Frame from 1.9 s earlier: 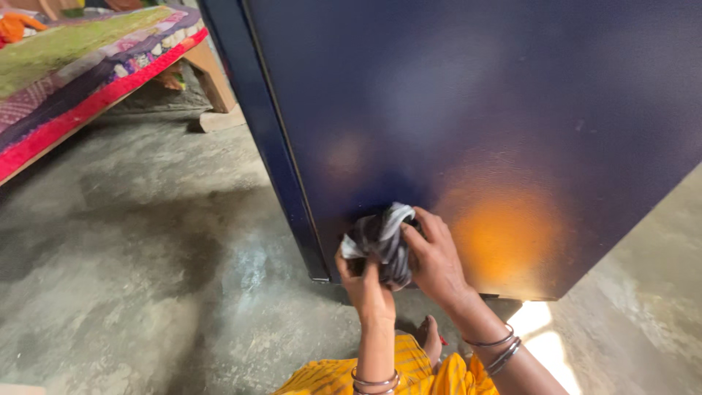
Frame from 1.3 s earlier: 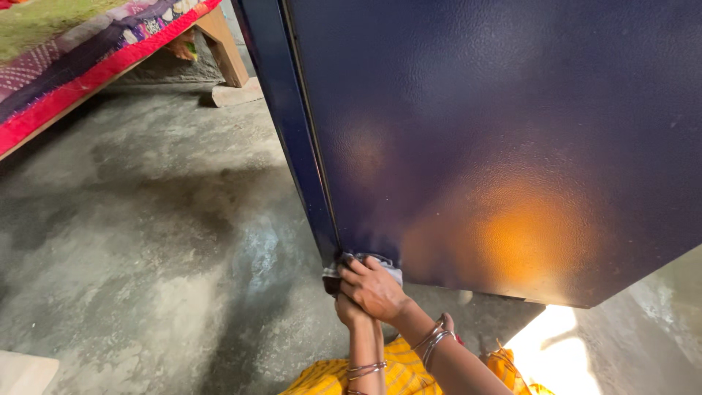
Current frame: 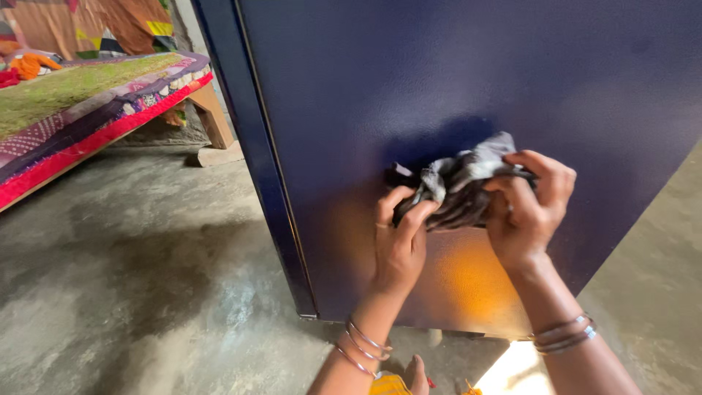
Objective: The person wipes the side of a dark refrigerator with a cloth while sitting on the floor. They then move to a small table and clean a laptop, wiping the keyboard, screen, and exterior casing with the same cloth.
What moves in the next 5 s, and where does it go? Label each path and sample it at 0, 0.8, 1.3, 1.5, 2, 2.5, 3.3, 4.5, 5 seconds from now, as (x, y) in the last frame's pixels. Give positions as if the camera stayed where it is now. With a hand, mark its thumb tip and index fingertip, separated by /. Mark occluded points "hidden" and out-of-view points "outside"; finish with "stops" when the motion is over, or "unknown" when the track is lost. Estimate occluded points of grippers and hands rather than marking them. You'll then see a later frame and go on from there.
grey and black checked cloth: (458, 187) (327, 164) (271, 52) (322, 22) (605, 30) (606, 170) (345, 136) (372, 256) (515, 233)
left hand: (419, 213)/(426, 200) (287, 168)/(290, 150) (285, 108)/(244, 64) (316, 81)/(278, 21) (527, 48)/outside (558, 171)/(583, 146) (297, 130)/(310, 100) (337, 268)/(342, 260) (465, 239)/(468, 230)
right hand: (500, 190)/(496, 188) (364, 185)/(342, 156) (323, 29)/outside unknown

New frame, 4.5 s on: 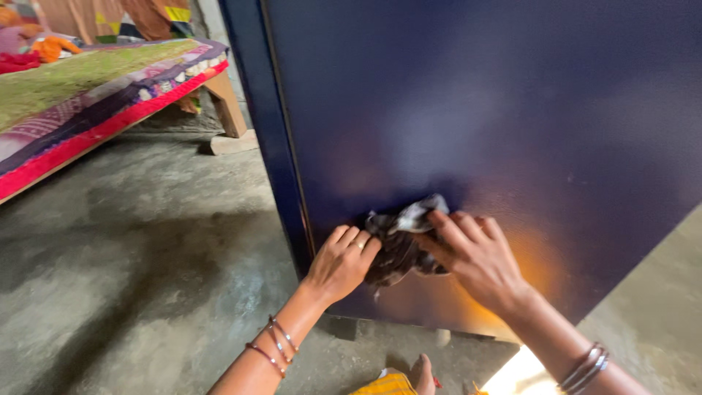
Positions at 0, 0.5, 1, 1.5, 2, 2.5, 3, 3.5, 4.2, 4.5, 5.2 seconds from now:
grey and black checked cloth: (404, 241) (556, 222) (585, 277) (482, 269) (369, 263) (318, 291) (340, 318) (409, 313) (551, 319) (568, 338) (474, 329)
left hand: (368, 251)/(373, 244) (503, 226)/(507, 217) (544, 263)/(547, 258) (441, 255)/(447, 248) (329, 257)/(335, 245) (283, 292)/(289, 286) (317, 323)/(320, 319) (379, 316)/(382, 310) (506, 309)/(512, 307) (526, 323)/(530, 322) (456, 314)/(456, 312)
right hand: (449, 252)/(417, 231) (597, 244)/(576, 211) (606, 301)/(612, 269) (502, 291)/(507, 264) (406, 284)/(388, 253) (360, 305)/(328, 281) (374, 324)/(349, 303) (451, 322)/(422, 302) (582, 334)/(575, 310) (595, 351)/(593, 327) (477, 358)/(494, 329)

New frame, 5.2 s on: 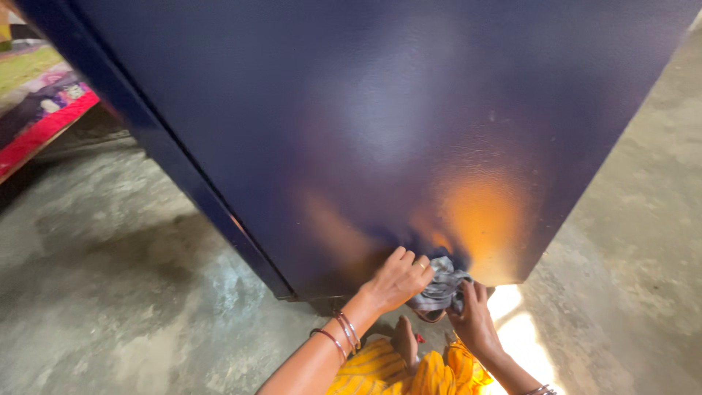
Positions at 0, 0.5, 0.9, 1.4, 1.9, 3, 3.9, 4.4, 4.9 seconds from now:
grey and black checked cloth: (440, 285) (351, 291) (303, 302) (270, 312) (296, 284) (543, 209) (591, 125) (574, 234) (540, 263)
left hand: (419, 276)/(419, 273) (324, 283)/(325, 281) (272, 294)/(277, 289) (232, 304)/(240, 297) (264, 287)/(266, 267) (512, 183)/(522, 181) (583, 70)/(588, 64) (591, 194)/(591, 186) (557, 226)/(561, 217)
right hand: (448, 310)/(461, 280) (371, 320)/(376, 285) (332, 331)/(332, 295) (292, 333)/(293, 299) (318, 312)/(321, 276) (546, 230)/(579, 200) (555, 165)/(614, 111) (541, 241)/(566, 217) (533, 268)/(554, 239)

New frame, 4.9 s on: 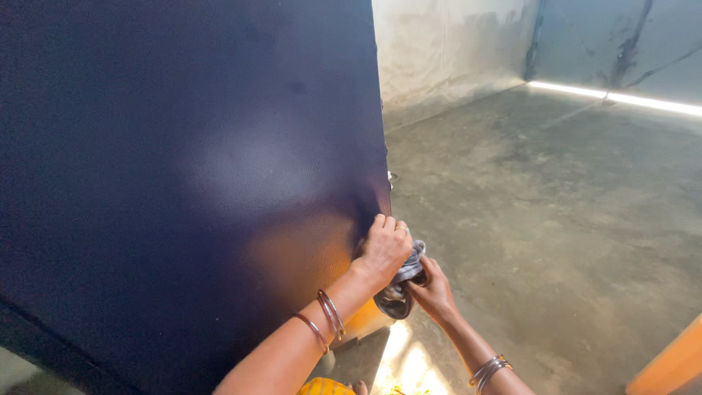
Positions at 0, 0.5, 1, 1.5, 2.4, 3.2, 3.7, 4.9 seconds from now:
grey and black checked cloth: (404, 276) (395, 143) (350, 37) outside (489, 60) outside outside hidden
left hand: (399, 243)/(400, 236) (349, 115)/(353, 107) (330, 80)/(318, 51) (359, 13)/outside (446, 92)/(443, 52) outside outside unknown
right hand: (406, 282)/(413, 254) (424, 165)/(421, 119) (395, 4)/outside outside (538, 80)/(531, 34) outside outside unknown

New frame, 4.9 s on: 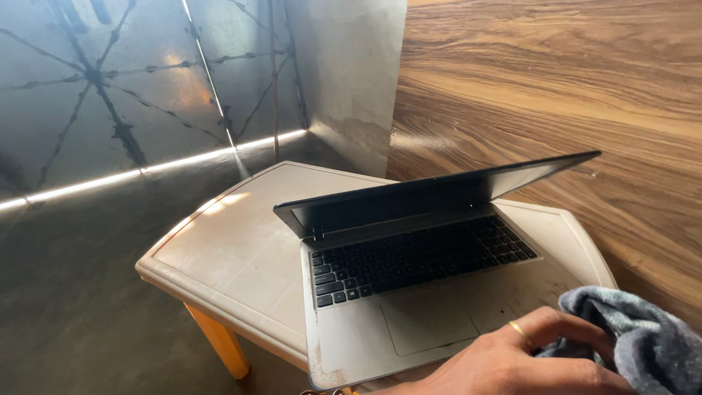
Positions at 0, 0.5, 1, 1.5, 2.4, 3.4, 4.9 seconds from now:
grey and black checked cloth: (636, 342) (607, 274) (528, 264) (418, 268) (403, 286) (455, 260) (419, 254)
silver laptop with black screen: (411, 241) (411, 241) (411, 241) (411, 241) (411, 241) (411, 241) (389, 201)
left hand: outside (555, 358)/(608, 342) (440, 331)/(489, 269) (346, 339)/(364, 264) (371, 310)/(388, 252) (423, 264)/(452, 231) (374, 164)/(403, 129)
right hand: (533, 263)/(561, 212) (539, 260)/(571, 204) (513, 287)/(544, 226) (483, 292)/(464, 242) (427, 329)/(415, 272) (480, 294)/(468, 252) (456, 286)/(432, 248)

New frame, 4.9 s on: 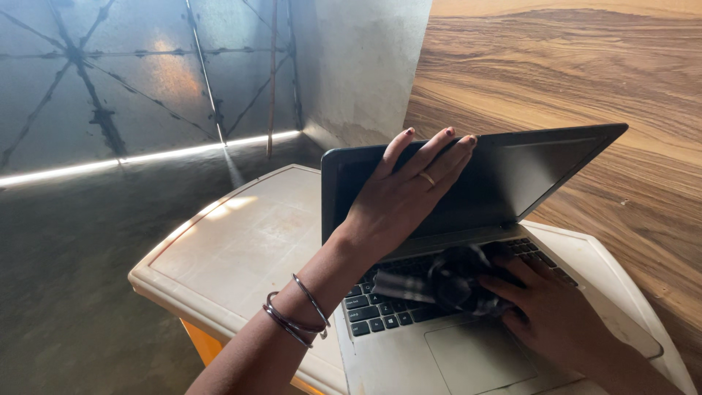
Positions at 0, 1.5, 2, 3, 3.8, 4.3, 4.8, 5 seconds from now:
grey and black checked cloth: (458, 281) (474, 282) (478, 285) (475, 279) (465, 273) (488, 279) (429, 238) (412, 250)
silver laptop with black screen: (444, 228) (454, 217) (458, 222) (462, 229) (454, 229) stops
left hand: (430, 186)/(470, 150) (398, 139)/(446, 104) (400, 138)/(445, 106) (417, 160)/(457, 141) (438, 252)/(473, 206) (433, 284)/(479, 262) (378, 250)/(400, 224) (370, 264)/(385, 241)
right hand: (503, 319)/(473, 275) (516, 324)/(491, 284) (520, 328)/(495, 289) (515, 319)/(488, 274) (504, 307)/(478, 261) (516, 309)/(487, 250) (464, 254)/(433, 213) (451, 259)/(413, 235)

